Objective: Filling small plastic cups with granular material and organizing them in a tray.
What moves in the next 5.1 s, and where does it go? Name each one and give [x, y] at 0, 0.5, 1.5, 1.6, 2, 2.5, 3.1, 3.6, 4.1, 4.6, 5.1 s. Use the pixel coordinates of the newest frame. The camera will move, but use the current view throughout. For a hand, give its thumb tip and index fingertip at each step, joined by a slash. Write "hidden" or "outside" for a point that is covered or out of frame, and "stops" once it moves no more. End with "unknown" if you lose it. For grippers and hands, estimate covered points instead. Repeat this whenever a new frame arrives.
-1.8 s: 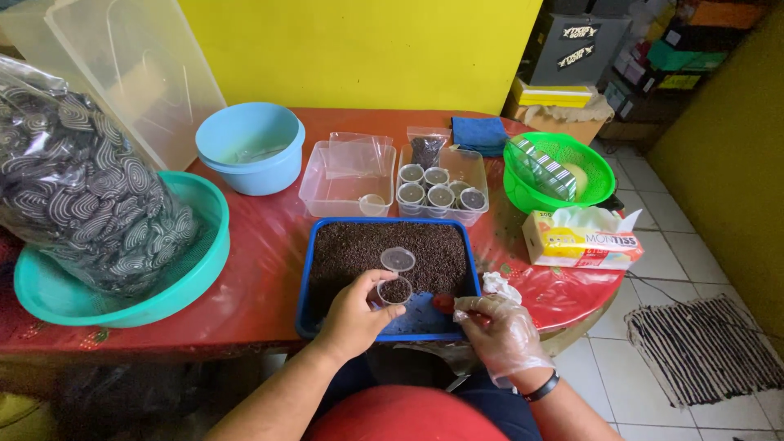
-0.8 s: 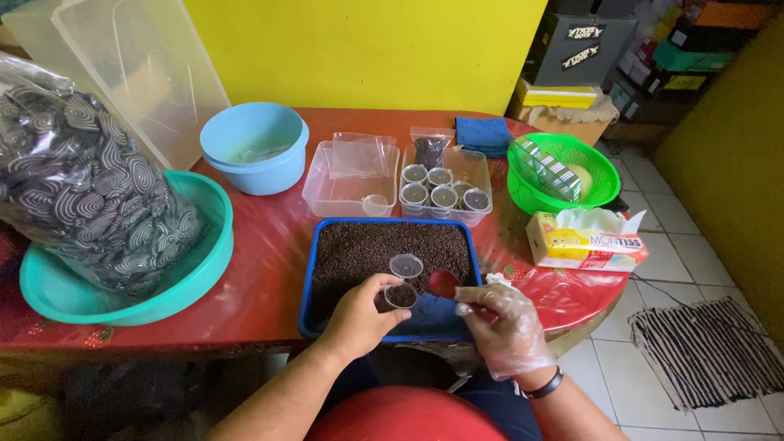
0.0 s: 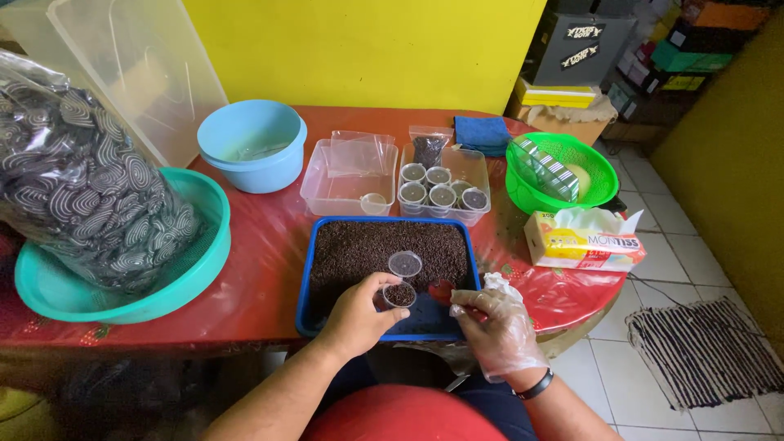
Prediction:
small clear cup with hinged lid: [399, 294] [399, 296] [399, 296] [399, 295] [384, 282] [385, 284] [397, 293] stops
red plastic spoon: [450, 298] [450, 292] [459, 295] [451, 299] [444, 307] [443, 310] [457, 297] [438, 298] [465, 310] [471, 298] [449, 296]
left hand: [405, 313]/[399, 283] [406, 315]/[399, 285] [405, 314]/[399, 284] [406, 315]/[399, 283] [390, 301]/[385, 269] [391, 303]/[385, 270] [403, 312]/[397, 281] stops
right hand: [454, 309]/[452, 299] [458, 312]/[455, 305] [464, 312]/[461, 303] [457, 318]/[455, 311] [451, 321]/[445, 312] [458, 316]/[451, 305] [470, 303]/[465, 295] [456, 318]/[447, 315] [477, 315]/[474, 306] [480, 308]/[478, 302] [464, 314]/[462, 311]

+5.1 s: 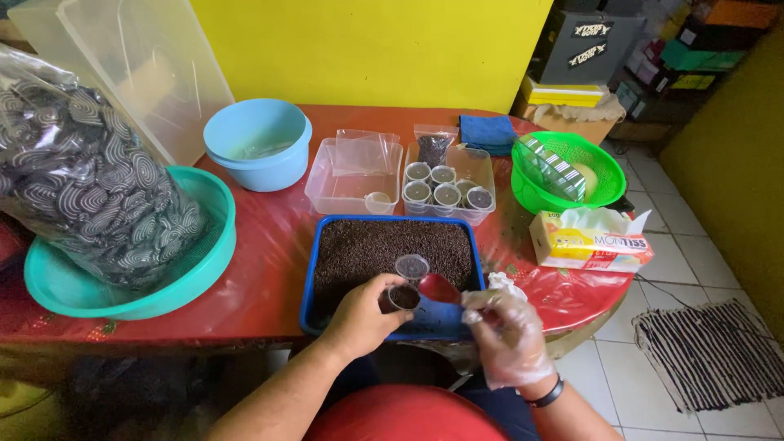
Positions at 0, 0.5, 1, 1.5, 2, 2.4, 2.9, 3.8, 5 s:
red plastic spoon: [453, 295] [465, 316] [468, 312] [470, 296] [470, 289] [442, 288] [456, 288] [420, 298] hidden
left hand: [411, 315]/[404, 283] [408, 313]/[402, 280] [408, 314]/[403, 283] [409, 313]/[404, 283] [406, 313]/[403, 279] [409, 315]/[403, 281] [403, 311]/[402, 277] [399, 307]/[391, 272] [403, 314]/[399, 277]
right hand: [469, 313]/[467, 311] [460, 298]/[460, 295] [481, 317]/[470, 310] [479, 302]/[475, 300] [478, 292]/[475, 286] [459, 303]/[456, 312] [473, 304]/[466, 305] [413, 313]/[410, 274] [403, 316]/[391, 268]

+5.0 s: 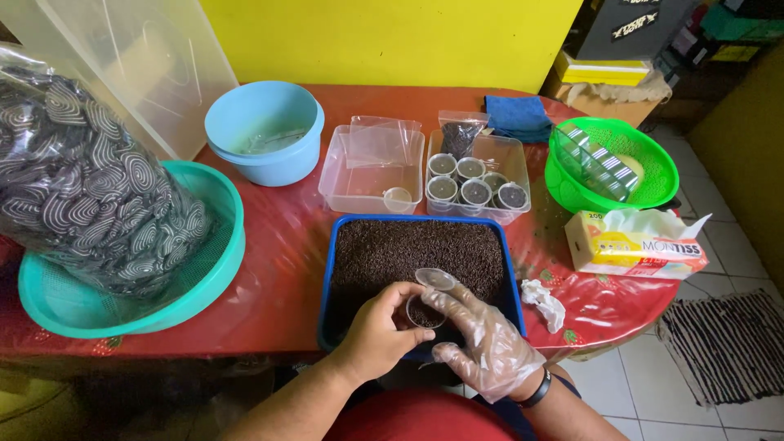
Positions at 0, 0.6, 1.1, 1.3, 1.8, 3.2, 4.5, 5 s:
right hand: [439, 354]/[422, 291] [443, 356]/[423, 298] [438, 360]/[417, 305] [442, 356]/[424, 289] [439, 355]/[421, 295] [446, 355]/[423, 300] [445, 356]/[426, 308] [451, 355]/[438, 297]

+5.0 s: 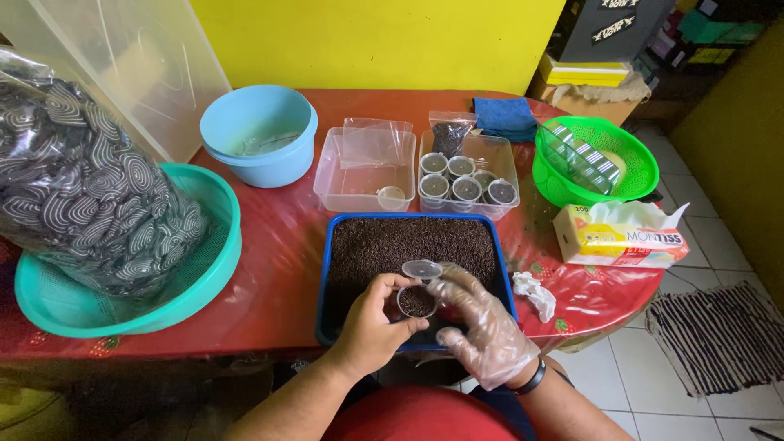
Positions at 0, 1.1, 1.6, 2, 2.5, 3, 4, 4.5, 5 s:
small clear cup with hinged lid: [415, 301] [433, 317] [437, 322] [440, 322] [447, 292] [496, 159] [489, 169] stops
left hand: [427, 323]/[411, 284] [437, 331]/[432, 301] [441, 333]/[433, 305] [435, 326]/[432, 304] [429, 299]/[442, 271] [416, 269]/[418, 270] [420, 275]/[428, 259] [421, 276]/[416, 276] [396, 241]/[412, 226]
right hand: [445, 338]/[431, 285] [450, 325]/[436, 302] [458, 327]/[437, 307] [460, 326]/[440, 306] [436, 295]/[424, 282] [497, 156]/[493, 146] [491, 151]/[492, 164] [510, 179]/[512, 185] [532, 242]/[527, 227]

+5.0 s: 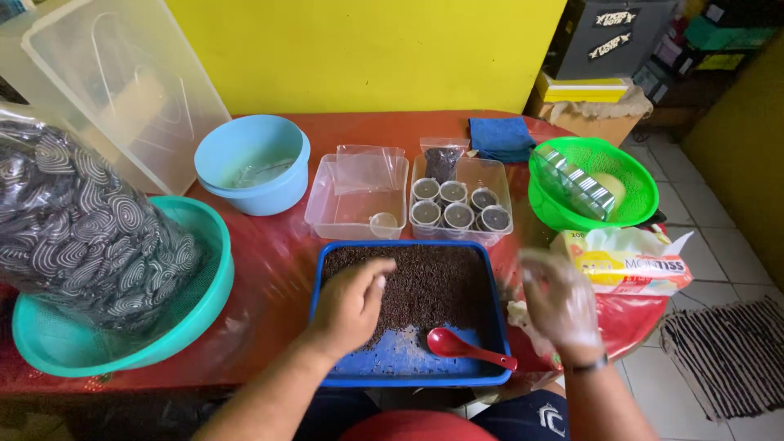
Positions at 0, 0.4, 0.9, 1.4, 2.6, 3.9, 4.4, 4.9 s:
small clear cup with hinged lid: [383, 225] [383, 225] [384, 212] [401, 301] [400, 345] [410, 381] [407, 347] [412, 345]
crumpled white tissue: [521, 317] [527, 317] [521, 316] [493, 332] [470, 361] [454, 360] [417, 347] [419, 343]
left hand: [381, 279]/[397, 264] [390, 213]/[383, 199] [382, 203]/[382, 205] [399, 291]/[406, 283] [390, 365]/[393, 321] [379, 386]/[414, 322] [408, 375]/[423, 322] [394, 353]/[423, 333]
right hand: [524, 276]/[520, 260] [544, 315]/[539, 296] [540, 325]/[533, 302] [483, 347]/[479, 323] [462, 369]/[456, 352] [468, 364]/[462, 368] [427, 358]/[398, 351] [424, 350]/[424, 366]

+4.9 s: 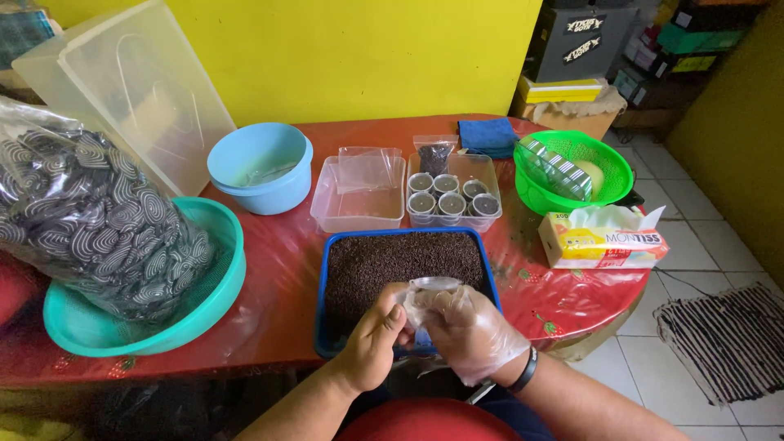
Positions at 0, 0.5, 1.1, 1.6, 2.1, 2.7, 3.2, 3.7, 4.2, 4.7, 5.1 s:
small clear cup with hinged lid: [414, 305] [410, 302] [416, 291] [406, 290] [415, 293] [413, 294] [390, 278] [417, 292] [393, 280] [384, 290] [404, 302]
crumpled white tissue: [420, 304] [430, 293] [428, 289] [445, 271] [424, 290] [434, 296] [453, 305] [429, 292] [467, 304] [509, 282] [507, 285]
left hand: [399, 308]/[423, 295] [396, 301]/[423, 289] [411, 298]/[420, 273] [394, 286]/[414, 279] [406, 293]/[418, 280] [406, 296]/[419, 279] [378, 274]/[398, 266] [407, 294]/[427, 282] [384, 279]/[400, 265] [359, 289]/[396, 269] [387, 293]/[419, 285]
right hand: [424, 306]/[425, 320] [438, 298]/[433, 293] [429, 282]/[433, 285] [452, 278]/[440, 270] [432, 295]/[418, 311] [425, 286]/[428, 283] [452, 297]/[434, 294] [410, 294]/[422, 312] [467, 291]/[447, 294] [519, 281]/[509, 286] [483, 313]/[485, 267]

